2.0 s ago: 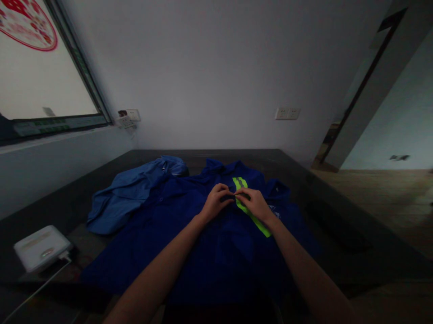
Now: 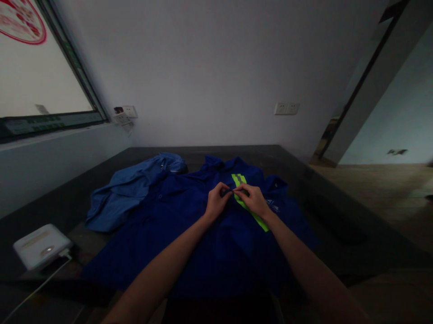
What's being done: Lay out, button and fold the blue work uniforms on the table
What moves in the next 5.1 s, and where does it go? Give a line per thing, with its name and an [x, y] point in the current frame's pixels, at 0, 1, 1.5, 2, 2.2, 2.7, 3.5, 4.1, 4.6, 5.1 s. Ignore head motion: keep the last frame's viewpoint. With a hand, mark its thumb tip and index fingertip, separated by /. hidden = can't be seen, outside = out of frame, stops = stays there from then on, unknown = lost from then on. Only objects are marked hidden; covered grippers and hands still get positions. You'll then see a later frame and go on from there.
left hand: [231, 192]/[229, 190] [221, 190]/[221, 190] [227, 193]/[225, 190] [229, 188]/[230, 187] [228, 187]/[228, 183] [229, 189]/[229, 189] [227, 190]/[228, 190] stops
right hand: [234, 192]/[233, 193] [258, 180]/[256, 181] [259, 183]/[256, 180] [233, 192]/[234, 187] [231, 193]/[234, 187] [232, 189]/[234, 187] [230, 190]/[231, 189] [230, 190]/[230, 189] [232, 189]/[232, 188] [229, 192]/[224, 191]

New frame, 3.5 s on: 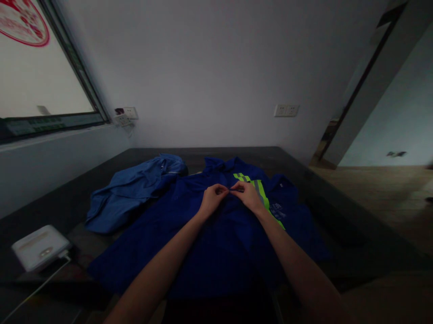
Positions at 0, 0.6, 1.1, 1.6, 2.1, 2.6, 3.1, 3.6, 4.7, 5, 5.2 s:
dark blue work shirt with reflective stripes: [215, 226] [215, 226] [215, 226] [217, 226] [217, 226] [217, 226] [217, 226] [216, 225] [226, 225] stops
left hand: [227, 192]/[228, 192] [227, 191]/[227, 195] [225, 190]/[224, 193] [225, 193]/[224, 196] [229, 191]/[229, 190] [229, 192]/[229, 189] [227, 193]/[228, 189] [212, 190]/[214, 190] [221, 190]/[221, 191] [224, 192]/[223, 191] [219, 193]/[222, 190]

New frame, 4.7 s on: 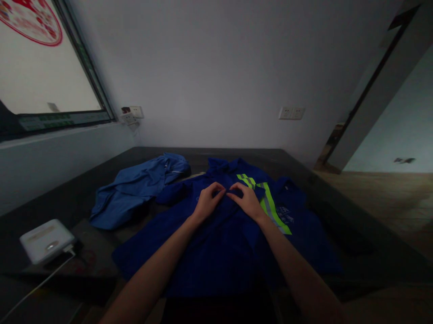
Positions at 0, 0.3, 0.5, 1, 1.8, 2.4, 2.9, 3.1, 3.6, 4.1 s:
left hand: [225, 191]/[225, 192] [227, 193]/[227, 192] [222, 194]/[225, 191] [226, 194]/[225, 195] [224, 194]/[224, 196] [226, 196]/[225, 195] [227, 196]/[228, 192] [226, 195]/[227, 192] [221, 201]/[227, 189] [208, 194]/[212, 192]
right hand: [227, 192]/[229, 191] [230, 195]/[233, 196] [230, 194]/[231, 193] [229, 194]/[229, 192] [230, 193]/[229, 193] [231, 191]/[228, 192] [229, 192]/[225, 194] [229, 192]/[225, 194] [226, 198]/[226, 195] [244, 189]/[238, 188]

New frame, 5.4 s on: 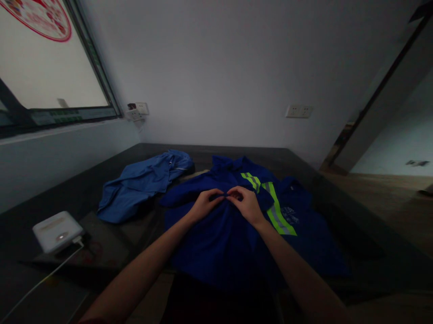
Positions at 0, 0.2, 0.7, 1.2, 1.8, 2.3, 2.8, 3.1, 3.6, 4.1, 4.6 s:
left hand: [224, 198]/[226, 197] [225, 201]/[227, 199] [224, 198]/[226, 201] [224, 198]/[227, 200] [223, 200]/[224, 202] [224, 201]/[225, 200] [217, 192]/[220, 194] [213, 200]/[217, 198] [215, 189]/[212, 191] [219, 193]/[218, 187] [223, 197]/[223, 193]
right hand: [227, 197]/[228, 195] [228, 198]/[227, 198] [227, 200]/[227, 199] [229, 198]/[228, 198] [228, 201]/[222, 194] [228, 198]/[227, 198] [237, 193]/[234, 193] [244, 189]/[241, 187] [247, 188]/[241, 184] [224, 197]/[225, 201] [225, 198]/[227, 201]

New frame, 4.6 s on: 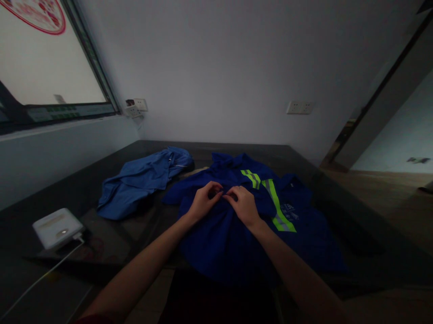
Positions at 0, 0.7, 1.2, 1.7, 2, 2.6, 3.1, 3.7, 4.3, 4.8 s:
dark blue work shirt with reflective stripes: [247, 219] [247, 219] [247, 219] [247, 219] [246, 218] [247, 219] [247, 219] [254, 223] [229, 208] [226, 208]
left hand: [222, 194]/[222, 190] [222, 194]/[222, 194] [220, 191]/[219, 193] [223, 197]/[220, 202] [222, 196]/[220, 201] [222, 195]/[221, 200] [221, 200]/[224, 182] [238, 197]/[240, 186] [151, 139]/[154, 143] [200, 204]/[200, 184]
right hand: [225, 195]/[226, 198] [223, 196]/[226, 195] [222, 195]/[227, 196] [225, 196]/[226, 196] [225, 198]/[223, 189] [226, 195]/[227, 196] [222, 206]/[221, 206] [225, 251]/[225, 225] [291, 228]/[280, 220] [292, 219]/[285, 205]

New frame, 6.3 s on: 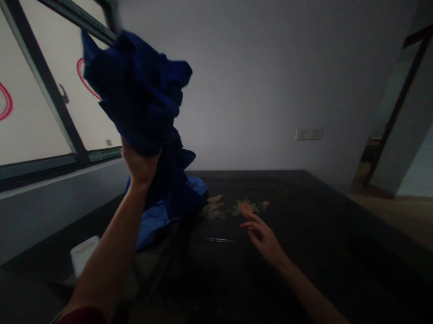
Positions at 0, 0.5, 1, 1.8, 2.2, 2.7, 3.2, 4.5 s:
dark blue work shirt with reflective stripes: [142, 108] [165, 202] stops
left hand: [163, 148]/[133, 129] [182, 201]/[176, 189] [182, 197]/[182, 182] [239, 239]/[240, 242] [240, 243]/[242, 243] stops
right hand: [250, 232]/[241, 229] [244, 240]/[236, 243] [245, 237]/[238, 237] [244, 232]/[237, 229] [244, 235]/[235, 233] stops

